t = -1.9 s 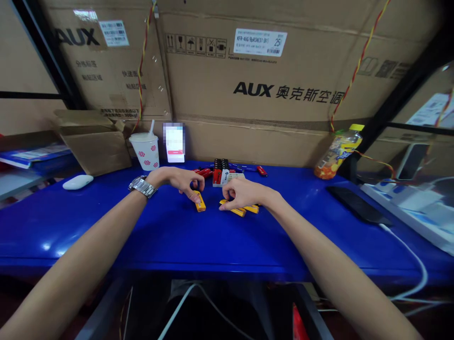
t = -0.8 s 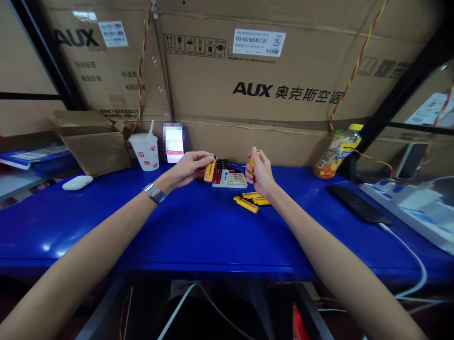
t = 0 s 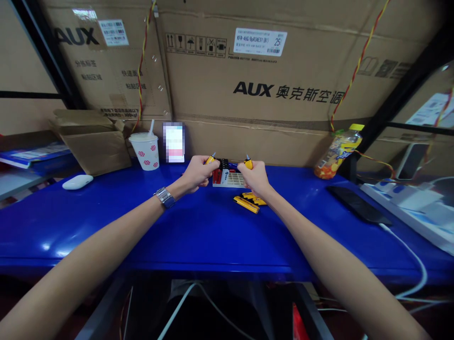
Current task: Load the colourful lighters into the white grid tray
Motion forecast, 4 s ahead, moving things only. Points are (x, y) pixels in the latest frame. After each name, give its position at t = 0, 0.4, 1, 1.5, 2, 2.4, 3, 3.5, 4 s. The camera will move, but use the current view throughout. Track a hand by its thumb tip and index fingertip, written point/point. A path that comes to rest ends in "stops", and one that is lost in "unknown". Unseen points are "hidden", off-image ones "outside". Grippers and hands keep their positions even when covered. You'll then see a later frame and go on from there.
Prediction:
yellow lighter: (210, 161) (212, 162) (211, 164) (214, 166) (219, 165) (221, 168) (240, 166) (232, 167) (232, 168)
yellow lighter: (248, 164) (248, 164) (240, 165) (231, 165) (231, 165) (231, 165) (231, 166) hidden hidden
left hand: (224, 162)/(211, 166) (227, 163)/(213, 167) (226, 166)/(214, 168) (230, 170)/(218, 171) (224, 171)/(218, 166) (224, 176)/(222, 169) (236, 197)/(240, 191) (239, 204)/(245, 197) (239, 205)/(239, 200)
right hand: (238, 165)/(246, 170) (234, 162)/(245, 171) (234, 160)/(240, 163) (233, 164)/(234, 171) (232, 168)/(230, 170) (229, 161)/(230, 167) (241, 161)/(246, 163) (235, 168)/(232, 163) (251, 193)/(248, 190)

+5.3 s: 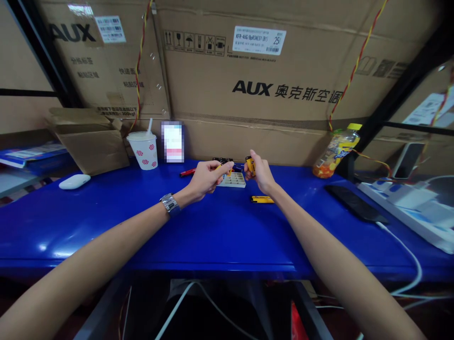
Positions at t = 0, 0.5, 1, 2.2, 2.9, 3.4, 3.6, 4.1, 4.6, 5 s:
yellow lighter: (222, 173) (219, 170) (222, 172) (220, 172) (237, 167) (229, 172) stops
yellow lighter: (250, 165) (250, 167) (248, 166) (231, 169) hidden hidden hidden hidden hidden hidden
yellow lighter: (262, 199) (262, 199) (262, 199) (262, 199) (262, 199) (262, 199) (262, 199) (259, 197) (243, 165) (247, 169)
red lighter: (187, 173) (187, 173) (187, 173) (187, 173) (187, 173) (187, 173) (187, 173) (192, 171) (188, 165) (195, 160)
left hand: (232, 161)/(227, 173) (228, 175)/(218, 165) (234, 178)/(220, 164) (228, 174)/(222, 167) (226, 177)/(223, 167) (226, 174)/(223, 173) (220, 168)/(218, 167) (192, 170)/(185, 170) (191, 165)/(185, 164) (200, 148)/(194, 153)
right hand: (251, 148)/(247, 168) (255, 151)/(249, 167) (253, 149)/(244, 166) (234, 164)/(234, 160) (243, 160)/(245, 164) (233, 170)/(233, 163) (243, 176)/(241, 171) (256, 201)/(252, 195) (238, 157)/(239, 163) (242, 152)/(250, 170)

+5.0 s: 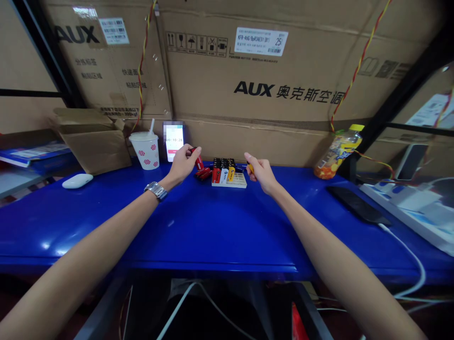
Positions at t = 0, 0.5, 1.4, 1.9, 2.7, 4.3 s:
yellow lighter: (250, 169) (251, 166) (248, 166) (235, 175) hidden (231, 175)
red lighter: (197, 160) (210, 164) (213, 166) (213, 166) (223, 174) hidden
left hand: (202, 148)/(196, 153) (217, 148)/(210, 160) (222, 176)/(215, 160) (221, 176)/(217, 162) (230, 185)/(227, 168) (209, 179)/(204, 174)
right hand: (244, 152)/(251, 171) (240, 162)/(251, 171) (235, 162)/(243, 171) (233, 167)/(239, 169) (224, 173)/(230, 177) (245, 166)/(243, 166)

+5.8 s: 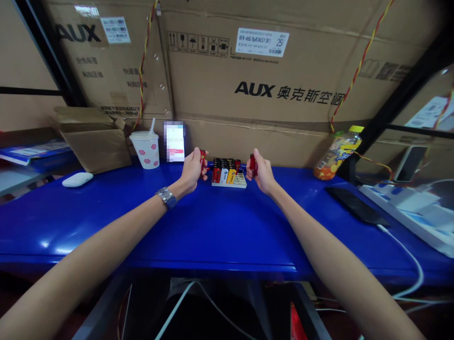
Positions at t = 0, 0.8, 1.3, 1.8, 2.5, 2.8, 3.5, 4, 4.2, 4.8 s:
red lighter: (253, 163) (250, 165) (249, 166) (242, 167) hidden hidden hidden hidden hidden hidden
red lighter: (202, 159) (208, 162) (206, 162) (207, 162) (220, 173) (242, 156) (238, 171) stops
red lighter: hidden hidden hidden hidden hidden hidden (205, 170) (202, 167) (202, 165) (199, 162)
left hand: (199, 147)/(208, 154) (217, 165)/(212, 170) (217, 166)/(207, 169) (215, 166)/(207, 169) (226, 178)/(219, 176) (215, 163)/(214, 162) (202, 172)/(199, 168) (200, 149)/(202, 157) (203, 150)/(207, 158) (207, 164)/(195, 155)

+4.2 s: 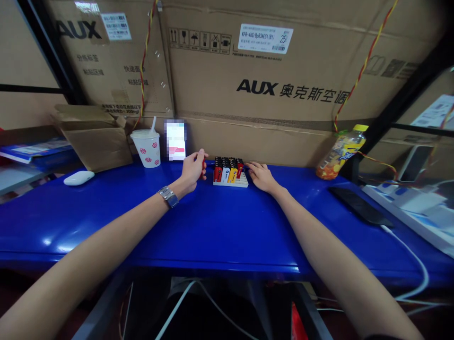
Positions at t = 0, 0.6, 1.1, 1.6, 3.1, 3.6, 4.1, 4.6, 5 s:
red lighter: (204, 164) (200, 161) (202, 160) (223, 171) hidden hidden hidden hidden hidden
red lighter: hidden hidden hidden hidden (225, 171) (220, 175) (204, 168) (204, 172) (208, 173)
white grid tray: (231, 181) (231, 181) (231, 181) (231, 181) hidden (251, 185) (231, 180) stops
left hand: (205, 149)/(208, 157) (209, 164)/(196, 154) (209, 166)/(199, 152) (230, 176)/(226, 158) (209, 174)/(213, 170) (218, 176)/(215, 175) (208, 170)/(205, 169) (206, 157)/(204, 166) (219, 175)/(208, 177)
right hand: (250, 170)/(243, 164) (249, 176)/(238, 171) (251, 170)/(242, 164) (228, 165)/(230, 169) unknown

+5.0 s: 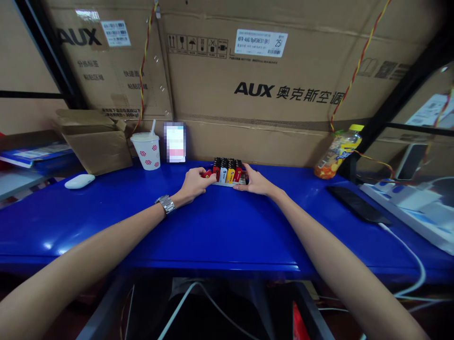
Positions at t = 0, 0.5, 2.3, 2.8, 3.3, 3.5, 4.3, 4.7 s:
red lighter: (208, 174) (206, 171) (236, 176) stops
blue lighter: hidden hidden (207, 168) (205, 177) (204, 189) (224, 192) (225, 188) (223, 192)
blue lighter: hidden hidden (247, 167) (244, 175) (242, 185) (241, 190) (238, 179) (234, 184)
left hand: (218, 176)/(207, 178) (216, 177)/(206, 176) (202, 159)/(203, 160) unknown
right hand: (233, 188)/(235, 162) (233, 187)/(237, 160) (248, 161)/(247, 159) (235, 171)/(232, 171) (263, 196)/(252, 185) (248, 199)/(237, 190) (245, 188)/(238, 187) (234, 187)/(228, 184)

